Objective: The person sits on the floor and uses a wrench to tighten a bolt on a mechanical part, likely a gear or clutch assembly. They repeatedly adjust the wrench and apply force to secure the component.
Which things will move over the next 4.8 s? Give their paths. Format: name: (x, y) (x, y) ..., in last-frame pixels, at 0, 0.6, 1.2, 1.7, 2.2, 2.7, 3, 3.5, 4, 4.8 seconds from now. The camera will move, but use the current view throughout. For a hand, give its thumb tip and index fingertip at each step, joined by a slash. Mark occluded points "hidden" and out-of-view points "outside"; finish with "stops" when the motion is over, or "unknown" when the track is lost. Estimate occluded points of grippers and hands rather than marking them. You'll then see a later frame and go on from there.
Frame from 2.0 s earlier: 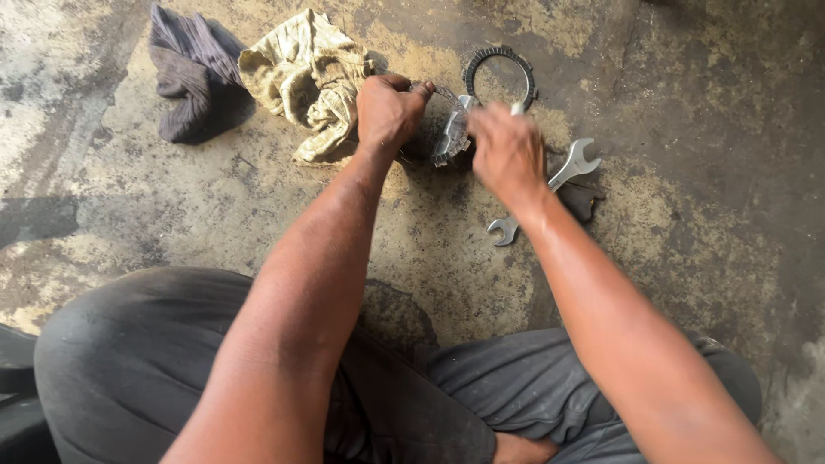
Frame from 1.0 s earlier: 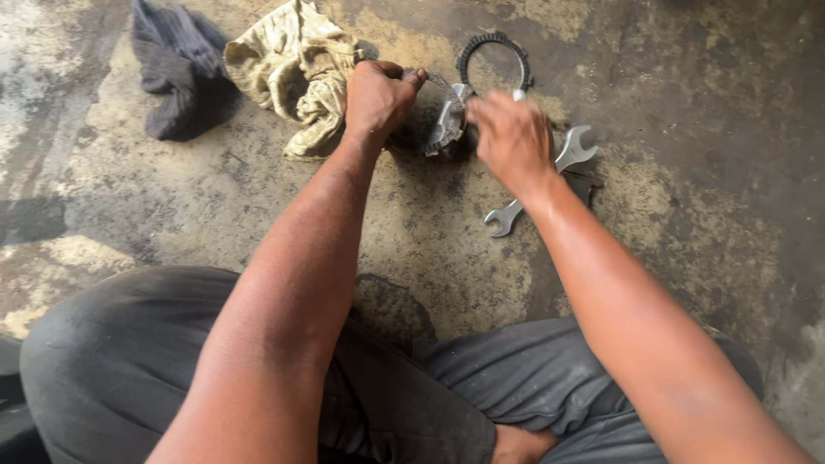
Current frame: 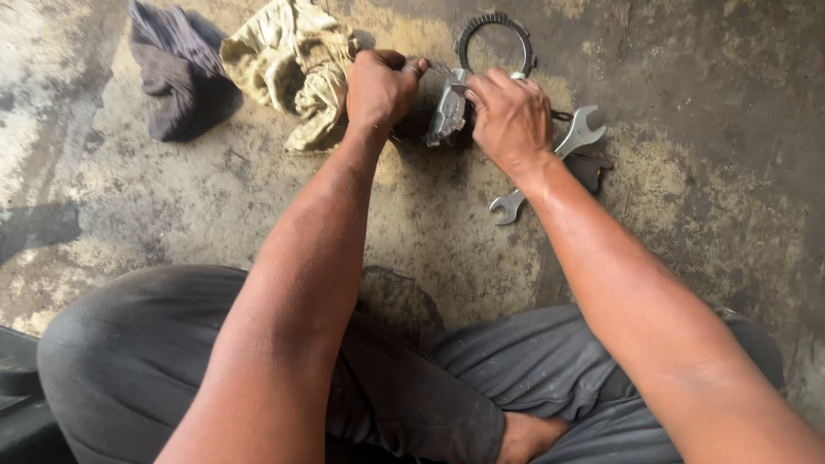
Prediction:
silver open-ended wrench: (548, 165) (548, 165) (548, 165) (548, 165) (548, 165) (548, 165) (548, 165) (548, 165) (543, 173) (513, 122)
toothed clutch plate ring: (427, 101) (426, 96) (431, 95) (424, 92) (433, 104) (429, 97) (440, 76) (449, 150) (439, 134) (453, 137)
flat metal blade: (513, 102) (517, 99) (519, 122) (516, 93) (519, 130) (550, 214) (571, 269) stops
left hand: (423, 66)/(403, 68) (430, 58)/(412, 63) (424, 55)/(415, 57) (424, 59)/(413, 63) (427, 61)/(412, 61) (417, 60)/(405, 64) (407, 41)/(419, 69) (433, 114)/(427, 101) (396, 124)/(393, 100) (428, 109)/(418, 112)
right hand: (477, 103)/(468, 102) (487, 96)/(486, 93) (489, 106)/(477, 112) (479, 102)/(473, 106) (484, 111)/(478, 121) (469, 203)/(458, 186) (474, 129)/(482, 107) (491, 119)/(491, 98) (517, 180)/(524, 192) (517, 156)/(523, 122)

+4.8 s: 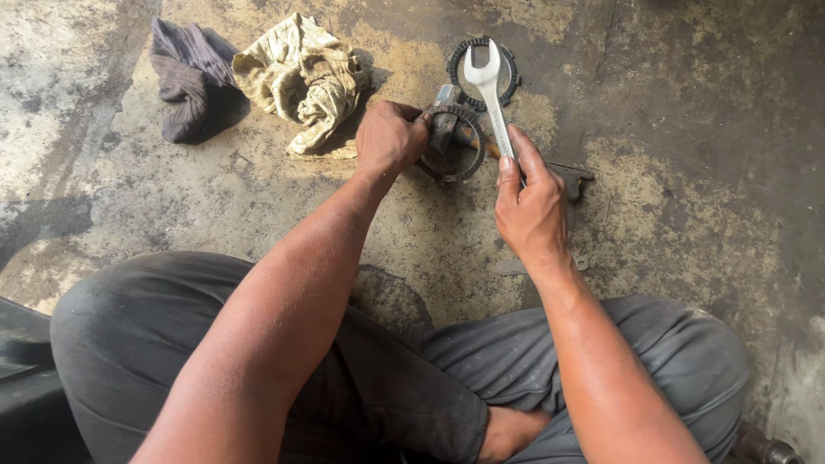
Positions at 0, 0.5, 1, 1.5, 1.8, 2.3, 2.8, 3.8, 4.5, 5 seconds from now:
silver open-ended wrench: (499, 126) (509, 115) (475, 144) (494, 124) (497, 120) (486, 130) (474, 145) (471, 137) (478, 137) (506, 117)
left hand: (427, 116)/(417, 118) (424, 113)/(422, 116) (424, 111)/(419, 112) (422, 113)/(419, 117) (426, 110)/(419, 112) (425, 110)/(420, 113) (429, 101)/(419, 80) (430, 115)/(418, 114) (426, 113)/(417, 112) (425, 118)/(414, 120)
right hand: (505, 160)/(512, 128) (505, 147)/(517, 106) (482, 165)/(488, 128) (495, 158)/(506, 119) (497, 157)/(510, 119) (489, 158)/(499, 120) (477, 170)/(480, 129) (486, 169)/(486, 129) (490, 161)/(491, 129) (504, 158)/(522, 119)

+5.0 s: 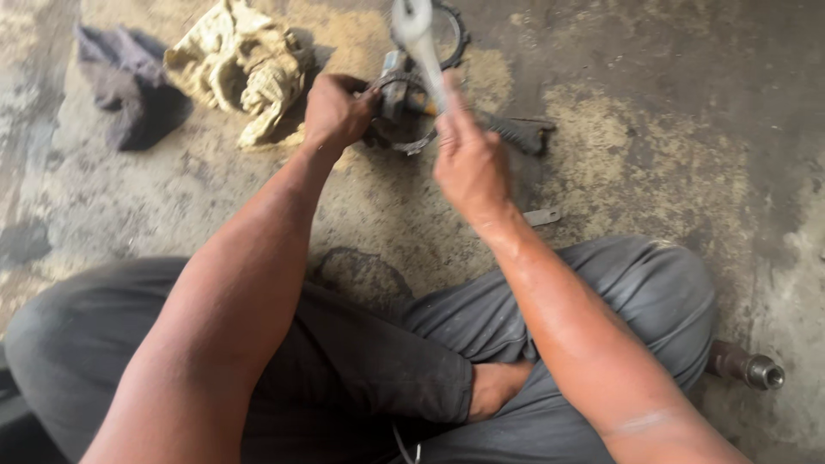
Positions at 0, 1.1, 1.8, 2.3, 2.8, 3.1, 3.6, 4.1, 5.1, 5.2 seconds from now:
silver open-ended wrench: (438, 90) (416, 133) (412, 120) (432, 90) (411, 123) (411, 121) (423, 95) (411, 121) (417, 98) (418, 97)
toothed clutch plate ring: (405, 113) (399, 135) (399, 123) (401, 124) (399, 125) (399, 126) (400, 122) (398, 128) (398, 122) (397, 119)
right hand: (448, 132)/(460, 90) (425, 159)/(429, 122) (428, 150)/(429, 113) (440, 131)/(446, 90) (426, 156)/(428, 120) (425, 152)/(425, 116) (429, 139)/(436, 98) (424, 147)/(423, 116) (428, 137)/(431, 99) (429, 141)/(438, 101)

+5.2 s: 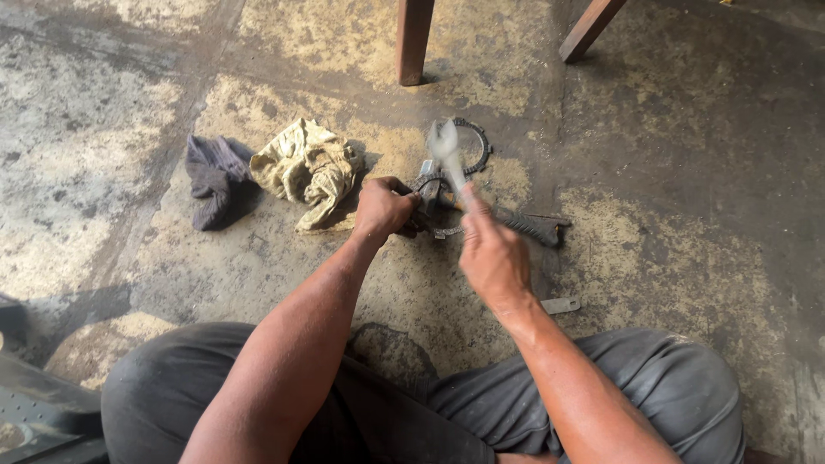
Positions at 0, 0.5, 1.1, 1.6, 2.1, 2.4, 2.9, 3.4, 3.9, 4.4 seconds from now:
silver open-ended wrench: (460, 188) (458, 197) (449, 206) (456, 199) (452, 204) (459, 201) (468, 176) (454, 201) (451, 205) (461, 179)
left hand: (418, 196)/(413, 202) (418, 196)/(414, 203) (418, 196)/(413, 202) (419, 196)/(414, 204) (418, 193)/(406, 193) (421, 193)/(416, 181) stops
right hand: (468, 225)/(478, 191) (468, 227)/(472, 193) (460, 230)/(464, 199) (466, 230)/(469, 202) (463, 234)/(463, 203) (468, 226)/(475, 194) (475, 215)/(486, 179) (466, 229)/(467, 200) (460, 231)/(463, 201) (464, 217)/(472, 181)

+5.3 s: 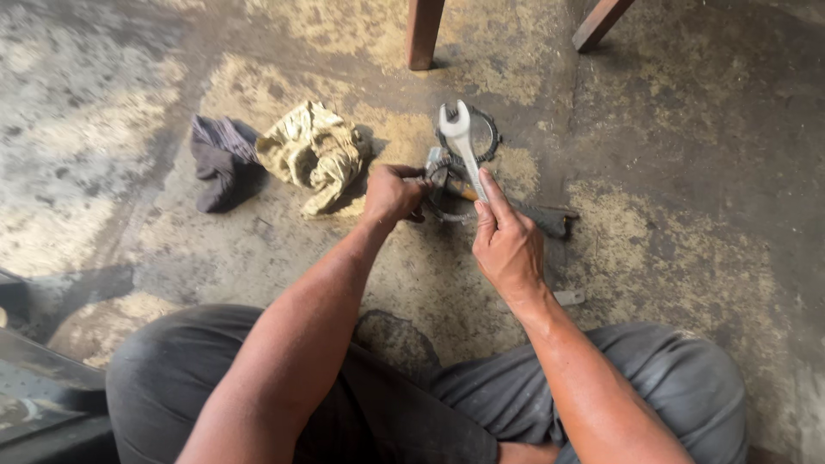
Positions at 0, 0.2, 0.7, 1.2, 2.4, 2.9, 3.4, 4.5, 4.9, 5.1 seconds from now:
silver open-ended wrench: (473, 174) (461, 200) (463, 196) (462, 180) (460, 201) (481, 165) (465, 191) (463, 197) (475, 189) (476, 192)
right hand: (476, 205)/(482, 170) (471, 220)/(472, 191) (471, 223)/(472, 190) (472, 210)/(476, 177) (472, 224)/(474, 195) (481, 209)/(490, 175) (478, 218)/(482, 182) (471, 220)/(472, 190) (484, 214)/(487, 187) (481, 212)/(483, 185)

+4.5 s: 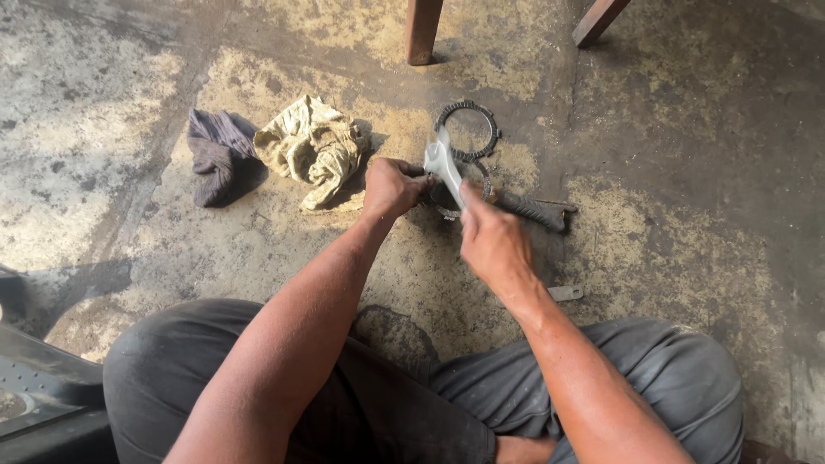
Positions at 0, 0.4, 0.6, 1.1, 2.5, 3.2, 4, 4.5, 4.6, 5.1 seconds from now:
silver open-ended wrench: (459, 192) (471, 184) (472, 187) (461, 187) (478, 164) (461, 176) (470, 169) (459, 194) (462, 188) (479, 154)
toothed clutch plate ring: (458, 186) (453, 182) (456, 182) (453, 189) (438, 197) (437, 196) (439, 195) (436, 198) (440, 195) (450, 192)
left hand: (432, 180)/(421, 176) (429, 178)/(420, 186) (429, 180)/(418, 179) (434, 182)/(431, 159) (409, 186)/(406, 194) (409, 186)/(406, 195) (407, 187)/(406, 196) (414, 197)/(409, 205) (415, 192)/(405, 194) (422, 180)/(409, 192)
right hand: (467, 215)/(468, 186) (480, 209)/(483, 182) (477, 208)/(479, 180) (471, 210)/(472, 181) (484, 201)/(495, 166) (471, 213)/(478, 180) (473, 201)/(480, 169) (472, 219)/(472, 186) (469, 217)/(470, 185) (480, 194)/(491, 159)

